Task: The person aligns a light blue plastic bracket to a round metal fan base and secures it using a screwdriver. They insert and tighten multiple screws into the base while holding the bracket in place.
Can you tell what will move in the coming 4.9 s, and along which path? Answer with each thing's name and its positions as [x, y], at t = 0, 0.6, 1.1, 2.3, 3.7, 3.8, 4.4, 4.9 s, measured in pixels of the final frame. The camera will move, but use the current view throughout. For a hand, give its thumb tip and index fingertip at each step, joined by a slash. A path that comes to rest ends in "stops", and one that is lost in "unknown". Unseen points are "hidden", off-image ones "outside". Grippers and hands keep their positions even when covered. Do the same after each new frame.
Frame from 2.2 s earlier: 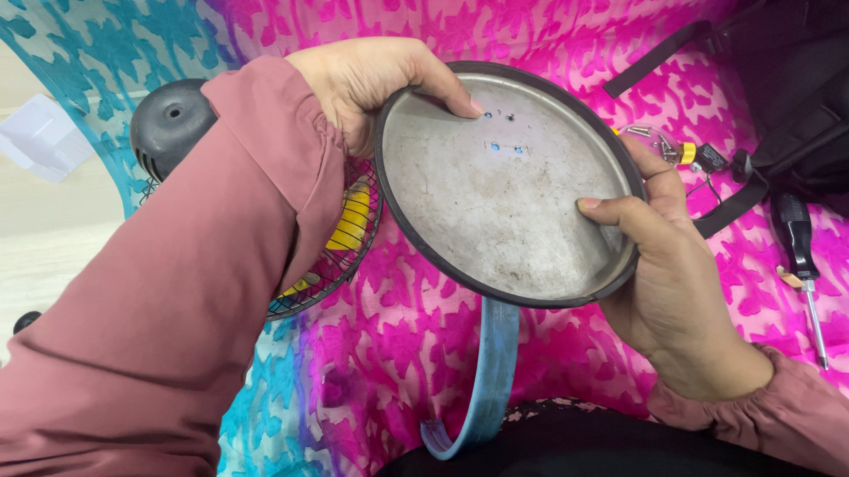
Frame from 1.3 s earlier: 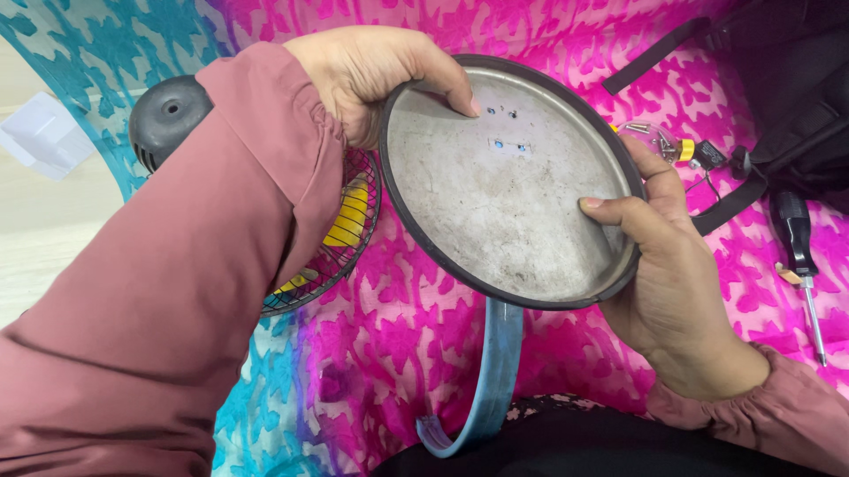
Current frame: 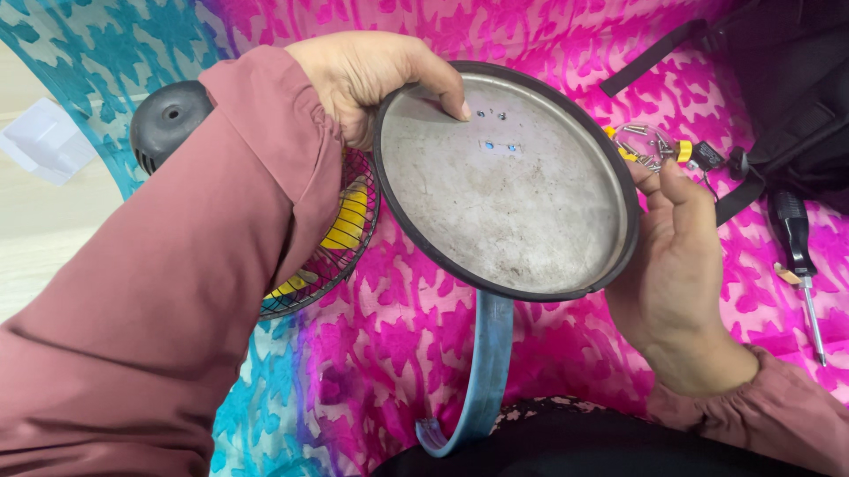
small metal screw: hidden hidden hidden [571, 78] [501, 110] stops
right hand: [680, 171]/[618, 169] [625, 169]/[631, 159] [600, 220]/[603, 188] [586, 72]/[587, 61] [516, 111]/[507, 99] [512, 112]/[503, 99] [512, 114]/[501, 100] [522, 112]/[507, 101]

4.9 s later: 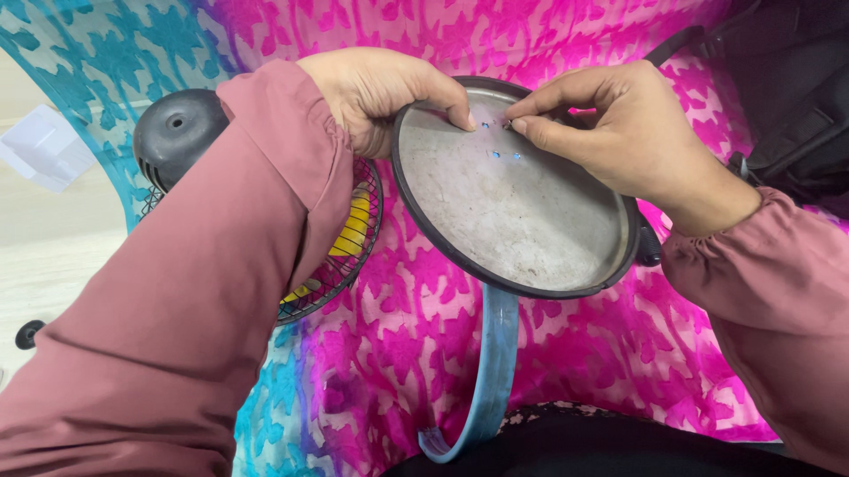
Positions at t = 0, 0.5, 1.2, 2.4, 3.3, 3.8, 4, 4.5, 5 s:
left hand: [466, 123]/[479, 119] [475, 118]/[483, 117] [474, 122]/[485, 120] [474, 120]/[482, 122] [465, 114]/[476, 128] [453, 114]/[458, 130] [455, 114]/[463, 126] [451, 114]/[462, 129] [449, 117]/[457, 131]
right hand: [528, 124]/[514, 114] [524, 124]/[521, 115] [527, 125]/[514, 112] [525, 130]/[512, 117] [555, 89]/[544, 78] [618, 153]/[616, 146] [612, 177]/[612, 164] [604, 199]/[607, 189] [604, 202]/[606, 192]

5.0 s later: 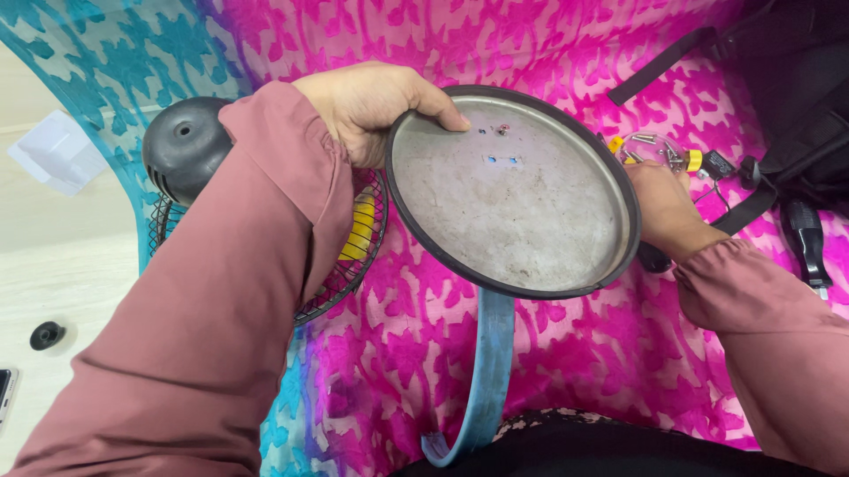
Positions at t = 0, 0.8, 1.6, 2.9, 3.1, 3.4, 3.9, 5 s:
round metal fan base: [512, 192] [525, 193] [521, 192] [527, 192] [514, 186] [501, 181] [500, 180] [501, 187]
small metal screw: hidden [491, 121] [498, 123] [490, 122] [483, 126] [470, 125] stops
left hand: [458, 118]/[466, 132] [475, 119]/[491, 128] [472, 108]/[486, 126] [477, 114]/[497, 129] [462, 112]/[473, 127] [449, 108]/[459, 126] [447, 109]/[459, 128] [448, 119]/[459, 135]
right hand: [612, 203]/[615, 193] [501, 128]/[491, 108] [510, 125]/[503, 110] [499, 144]/[500, 125] [584, 53]/[576, 26] [617, 160]/[621, 144] [611, 224]/[643, 182] [511, 125]/[491, 121]

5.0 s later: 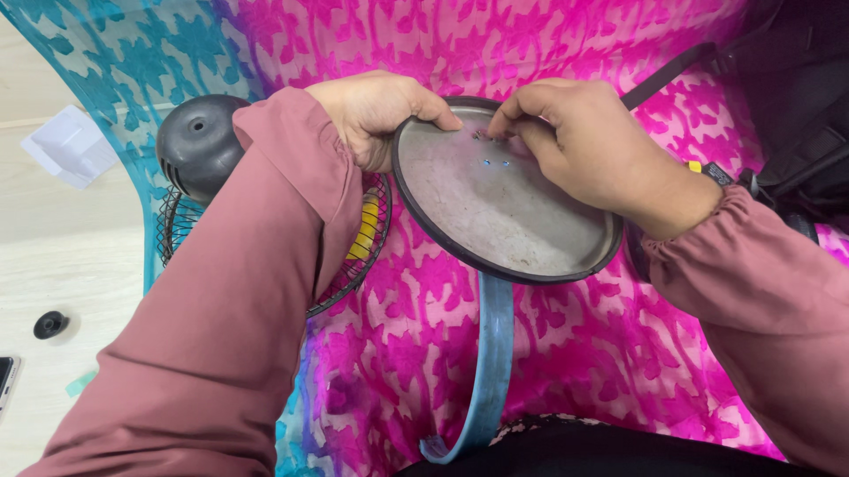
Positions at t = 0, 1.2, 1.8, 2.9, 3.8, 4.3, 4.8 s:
small metal screw: [496, 135] [493, 137] [623, 142] hidden hidden hidden hidden
small metal screw: hidden hidden hidden hidden [642, 106] [641, 109] [606, 136]
right hand: [518, 128]/[498, 123] [504, 141]/[499, 132] [634, 134]/[628, 132] [592, 216]/[596, 205] [648, 111]/[641, 102] [651, 116]/[640, 103] [619, 142]/[607, 141]

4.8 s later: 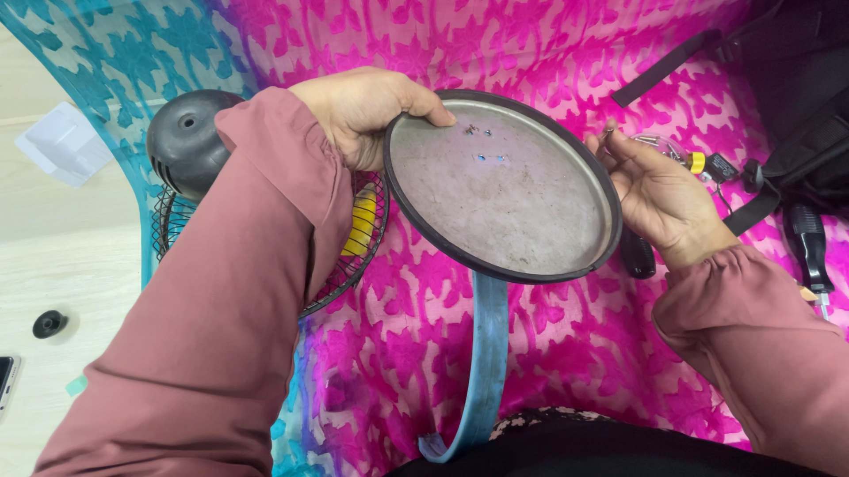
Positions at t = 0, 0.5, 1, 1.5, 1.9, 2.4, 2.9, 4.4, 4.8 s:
round metal fan base: [503, 187] [504, 185] [503, 185] [509, 189] [512, 190] [511, 190] [507, 191] [519, 196] [511, 190]
small metal screw: [471, 130] [472, 128] [470, 128] [477, 128] [479, 130] [477, 133] [475, 135] [488, 135] [478, 134]
small metal screw: [609, 130] [604, 113] [598, 93] [591, 68] [498, 129] [490, 132] [494, 135] [507, 138] [496, 136]
left hand: [444, 115]/[457, 134] [447, 114]/[459, 133] [447, 114]/[457, 133] [453, 116]/[463, 132] [457, 118]/[469, 131] [457, 122]/[471, 135] [454, 121]/[464, 136] [469, 125]/[478, 139] [457, 119]/[466, 138]
right hand: [622, 135]/[609, 134] [587, 191]/[591, 182] [588, 182]/[590, 166] [596, 71]/[588, 58] [511, 119]/[501, 114] [504, 131]/[496, 124] [511, 141]/[496, 115] [498, 114]/[497, 95] [587, 102]/[587, 86]

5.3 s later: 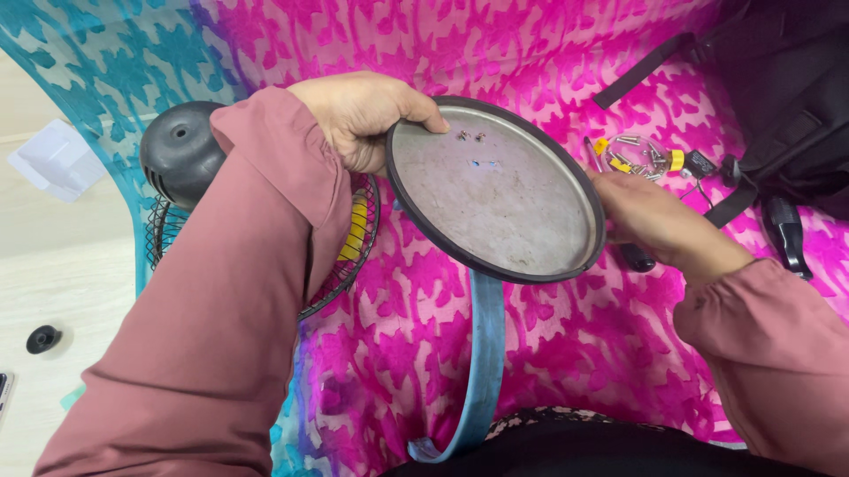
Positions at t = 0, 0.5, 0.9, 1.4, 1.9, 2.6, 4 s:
round metal fan base: [496, 189] [492, 157] [492, 126] [494, 132] [502, 179] [507, 186] [511, 187]
light blue curved plastic bracket: [486, 348] [481, 323] [487, 301] [486, 304] [490, 323] [495, 326] [502, 321]
black-handled screwdriver: [634, 254] [634, 254] [634, 254] [634, 254] [634, 254] [704, 86] [624, 34]
small metal screw: [462, 135] [461, 99] [459, 62] [460, 72] [471, 131] [477, 138] [477, 138]
small metal screw: [479, 136] [478, 100] [477, 62] [478, 72] [484, 133] [490, 141] [490, 140]
left hand: [440, 121]/[448, 139] [439, 85]/[446, 99] [434, 47]/[447, 65] [435, 56]/[447, 70] [449, 119]/[449, 133] [458, 128]/[450, 148] [456, 129]/[454, 152]
right hand: [587, 172]/[570, 201] [646, 82]/[536, 162] [624, 83]/[548, 117] [650, 102]/[535, 136] [607, 246]/[635, 201] [735, 50]/[756, 57] outside

